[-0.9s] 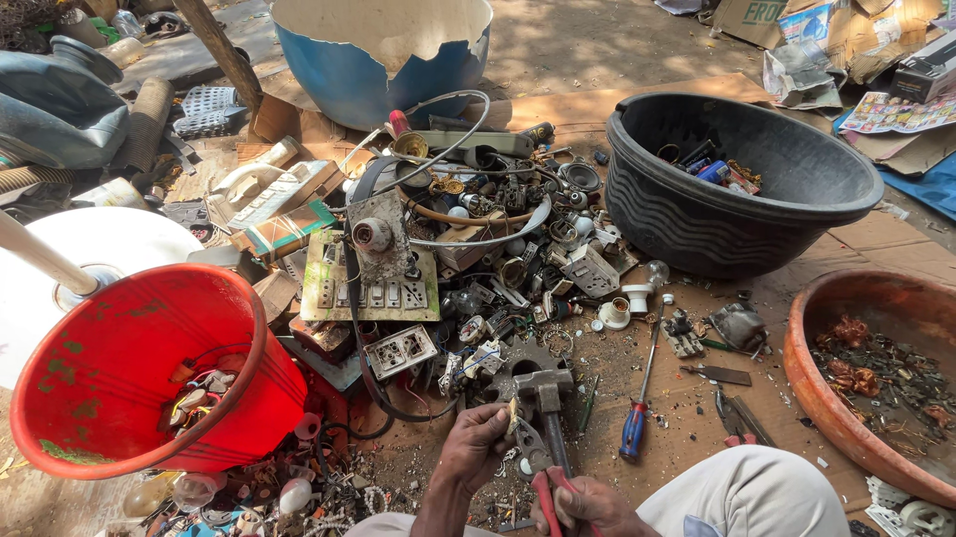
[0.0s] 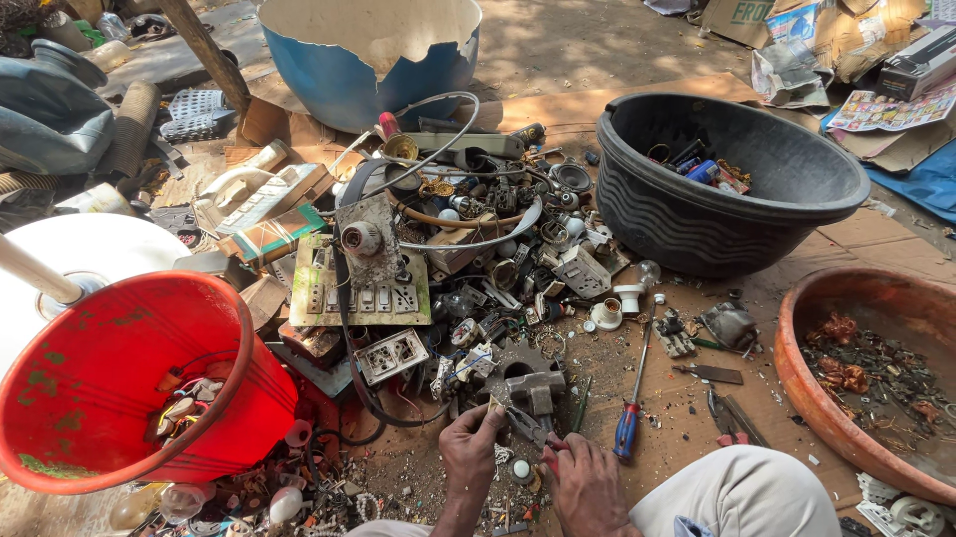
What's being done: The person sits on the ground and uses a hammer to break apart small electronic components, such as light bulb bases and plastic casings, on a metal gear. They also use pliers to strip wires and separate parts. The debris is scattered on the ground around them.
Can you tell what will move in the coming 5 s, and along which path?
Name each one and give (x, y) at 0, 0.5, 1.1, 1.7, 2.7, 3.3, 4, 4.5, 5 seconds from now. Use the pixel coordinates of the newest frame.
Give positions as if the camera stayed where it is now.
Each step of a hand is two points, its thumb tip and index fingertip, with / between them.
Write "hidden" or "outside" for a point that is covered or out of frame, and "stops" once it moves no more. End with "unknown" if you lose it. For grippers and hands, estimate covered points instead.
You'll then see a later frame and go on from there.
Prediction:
red-handled pliers: (539, 443) (545, 444) (565, 448) (582, 388) stops
small brass bulb base piece: (499, 403) (501, 405) (499, 403) (489, 404) (488, 407) (518, 431) (547, 428) hidden hidden
left hand: (498, 409)/(500, 402) (498, 410)/(506, 399) (491, 409)/(498, 395) (486, 413)/(475, 406) (482, 414)/(469, 405) (508, 426)/(513, 426) (506, 436)/(514, 438) (468, 423)/(466, 422) (491, 411)/(488, 406)
right hand: (547, 465)/(558, 454) (543, 470)/(552, 461) (557, 465)/(572, 470) (537, 434)/(537, 450) (543, 440)/(550, 417) (532, 441)/(527, 428) (552, 438)/(554, 415) (744, 322)/(735, 317) (643, 312)/(644, 302)

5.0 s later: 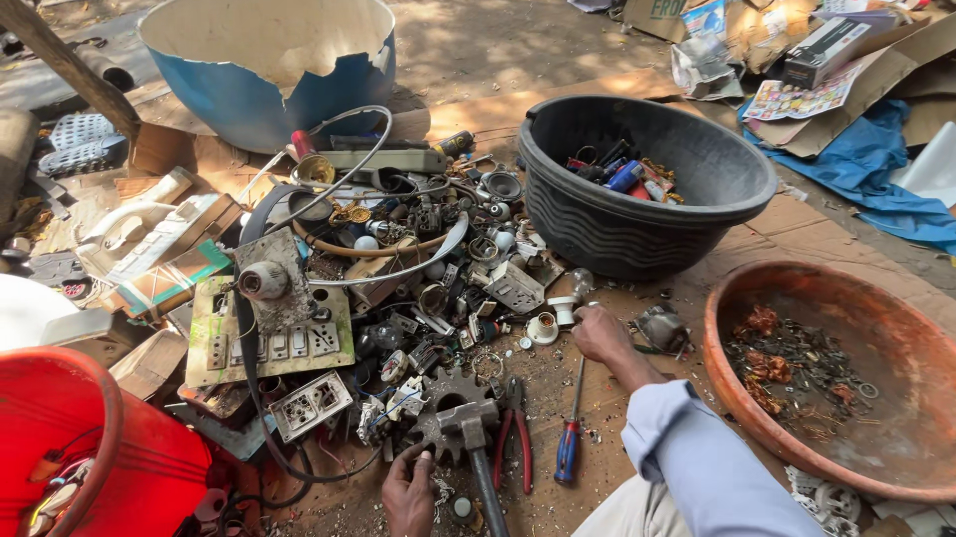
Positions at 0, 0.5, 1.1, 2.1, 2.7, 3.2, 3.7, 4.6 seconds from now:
small round component with copper parts: hidden (557, 307) (457, 474) (445, 471) (454, 455) (453, 447) (436, 438) (423, 433)
left hand: (426, 454)/(425, 447) (431, 447)/(431, 440) (441, 468)/(453, 461) (449, 480)/(452, 453) (457, 484)/(438, 439) (451, 458)/(448, 442) (421, 446)/(426, 447) (424, 434)/(428, 446)
right hand: (576, 330)/(577, 319) (552, 326)/(551, 317) (471, 487)/(458, 460) (449, 496)/(452, 454) (460, 464)/(453, 442) (470, 443)/(461, 442) (478, 450)/(486, 433) (466, 470)/(482, 438)

